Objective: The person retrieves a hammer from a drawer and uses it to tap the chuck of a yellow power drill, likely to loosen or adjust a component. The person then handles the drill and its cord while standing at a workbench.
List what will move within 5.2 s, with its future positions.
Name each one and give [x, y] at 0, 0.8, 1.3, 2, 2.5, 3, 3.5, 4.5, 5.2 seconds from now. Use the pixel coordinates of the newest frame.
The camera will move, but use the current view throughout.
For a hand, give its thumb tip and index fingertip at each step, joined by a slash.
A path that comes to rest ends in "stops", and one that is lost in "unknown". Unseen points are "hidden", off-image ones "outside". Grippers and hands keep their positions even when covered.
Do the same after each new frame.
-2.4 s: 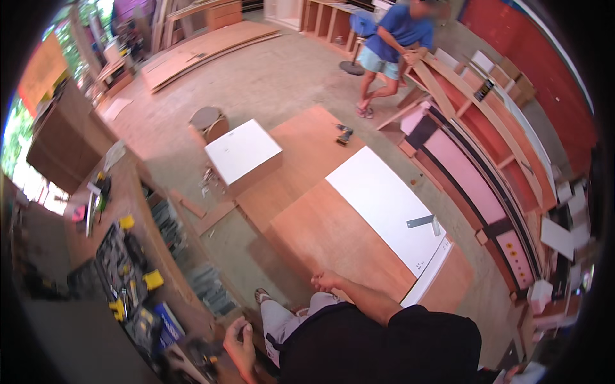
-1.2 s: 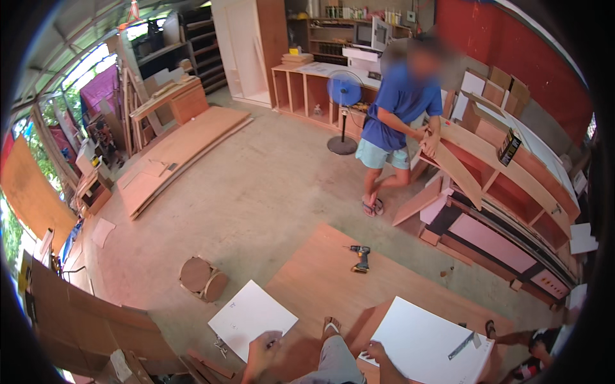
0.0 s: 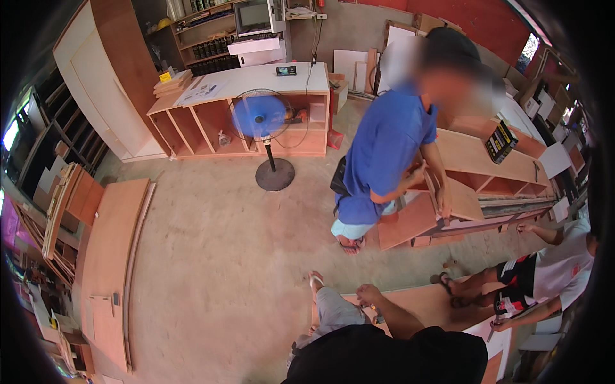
yellow corded power drill: hidden [281, 106] [281, 106] hidden hidden [275, 109] [277, 96] [292, 108] [265, 203]
left hand: [284, 330]/[284, 328] [229, 226]/[229, 227] [224, 188]/[224, 190] [260, 205]/[263, 212] [286, 229]/[296, 237] [291, 235]/[295, 241] [265, 221]/[268, 228] [238, 180]/[239, 184] [273, 214]/[270, 225]
right hand: [355, 292]/[356, 293] [297, 172]/[296, 174] [311, 149]/[311, 153] [273, 128]/[273, 126] [283, 118]/[281, 116] [288, 117]/[287, 118] [292, 112]/[289, 110] [296, 134]/[301, 133] [248, 236]/[248, 244]

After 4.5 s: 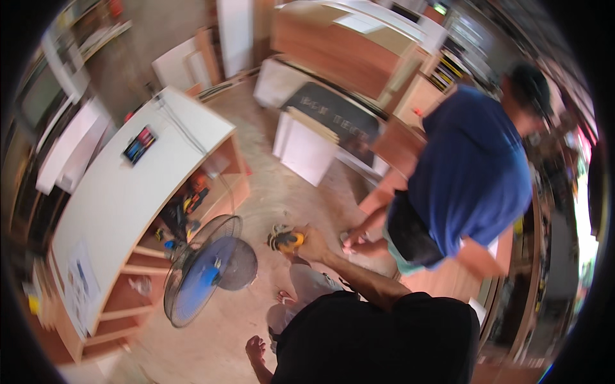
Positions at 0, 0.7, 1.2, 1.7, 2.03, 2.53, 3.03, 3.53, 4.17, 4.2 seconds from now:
yellow corded power drill: [287, 239] [412, 345] [482, 364] [518, 336] [528, 335] [541, 322] [548, 281] [557, 268] [563, 270] [564, 269]
left hand: [257, 335]/[257, 334] [374, 331]/[369, 335] [459, 350]/[463, 338] [499, 330]/[503, 320] [507, 334]/[512, 326] [517, 322]/[521, 313] [526, 288]/[527, 280] [539, 272]/[539, 268] [550, 269]/[549, 265] [551, 268]/[550, 264]
right hand: [291, 247]/[290, 237] [408, 364]/[413, 365] [440, 383]/[440, 374] [474, 377]/[475, 377] [485, 359]/[487, 364] [500, 331]/[496, 330] [524, 299]/[522, 299] [555, 287]/[554, 288] [539, 295]/[536, 295] [538, 294]/[535, 293]

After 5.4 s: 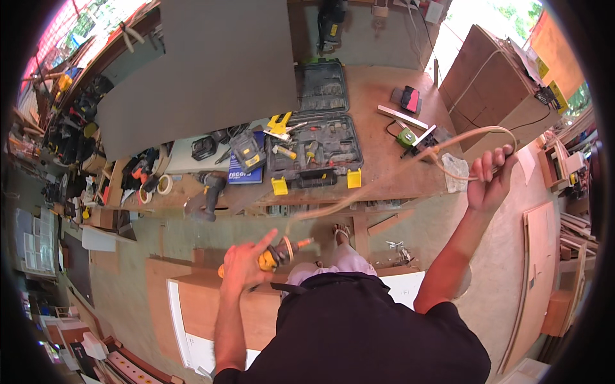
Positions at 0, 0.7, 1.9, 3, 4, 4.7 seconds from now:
yellow corded power drill: [267, 260] [280, 163] [311, 181] [267, 204] [262, 181] [271, 179]
left hand: [268, 275]/[274, 232] [264, 153]/[235, 135] [320, 194]/[293, 146] [237, 196]/[234, 173] [239, 175]/[217, 167] [247, 177]/[221, 171]
right hand: [516, 159]/[506, 147] [389, 135]/[396, 114] [407, 66]/[391, 60] [380, 125]/[378, 122] [373, 120]/[361, 95] [367, 145]/[362, 137]

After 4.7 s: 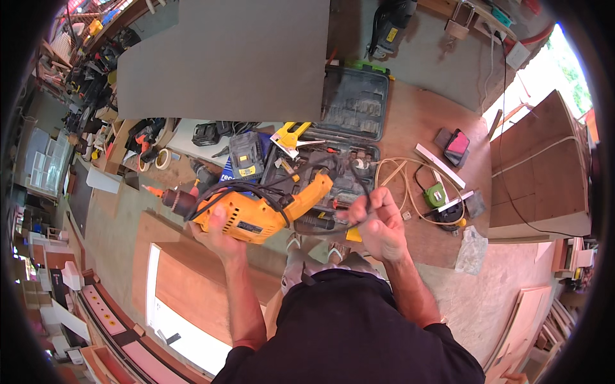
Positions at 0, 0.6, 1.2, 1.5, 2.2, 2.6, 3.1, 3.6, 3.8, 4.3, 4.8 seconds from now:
yellow corded power drill: [248, 215] [235, 234] [223, 221] [246, 192] [257, 220] [265, 234] [216, 206] [285, 191] [291, 187] [282, 186] [263, 210]
left hand: [216, 210]/[196, 188] [246, 224]/[233, 181] [207, 205]/[186, 175] [220, 183]/[189, 135] [239, 204]/[240, 154] [271, 250]/[276, 197] [182, 183]/[184, 170] [250, 165]/[251, 160] [262, 160]/[260, 153] [253, 160]/[254, 152] [210, 191]/[228, 180]
right hand: [375, 223]/[373, 206] [488, 99]/[493, 102] [456, 136]/[459, 133] [336, 217]/[339, 151] [436, 149]/[434, 147] [509, 90]/[511, 86] [486, 144]/[493, 144] [347, 204]/[342, 196] [353, 200]/[351, 189] [418, 200]/[422, 193] [395, 215]/[409, 201]

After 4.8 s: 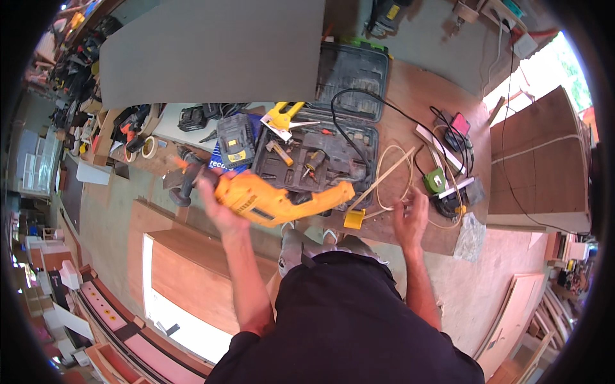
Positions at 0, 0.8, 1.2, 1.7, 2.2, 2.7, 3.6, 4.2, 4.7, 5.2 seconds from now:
yellow corded power drill: [256, 200] [313, 226] [287, 245] [291, 242] [287, 243] [299, 237] [382, 241] [397, 227] stops
small red-handled chuck key: hidden [419, 202] [419, 202] [419, 202] [419, 202] [419, 202] [421, 192] [434, 200] [443, 207] hidden
left hand: [198, 182]/[217, 168] [265, 202]/[284, 185] [233, 228]/[254, 213] [234, 222]/[259, 209] [228, 224]/[254, 210] [242, 208]/[272, 196] [384, 196]/[383, 197] [407, 179]/[401, 184] [403, 185]/[393, 190] [394, 192]/[389, 197]
right hand: [395, 202]/[410, 188] [368, 216]/[382, 192] [402, 210]/[403, 202] [415, 204]/[416, 199] [362, 252]/[364, 249] [472, 180]/[474, 174] [410, 211]/[416, 197] [445, 205]/[448, 202] [471, 140]/[469, 144] [450, 161]/[466, 147]

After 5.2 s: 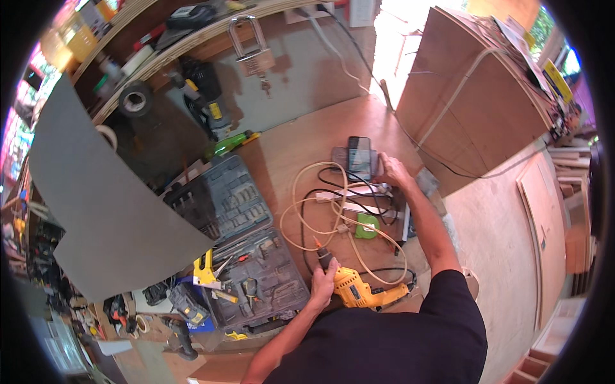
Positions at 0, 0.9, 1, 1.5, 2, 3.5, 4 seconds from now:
black smartphone: [359, 157] [343, 127] [349, 125] [344, 127] hidden hidden hidden
left hand: [333, 261]/[335, 264] [337, 263]/[336, 266] [341, 258]/[339, 261] [335, 276]/[333, 259] [214, 355]/[216, 345] outside [165, 381]/[166, 380]
right hand: [373, 182]/[380, 153] [364, 142]/[359, 118] [368, 138]/[364, 115] [359, 152]/[362, 145] [181, 286]/[189, 281] [147, 367]/[147, 365] [120, 363]/[120, 361]

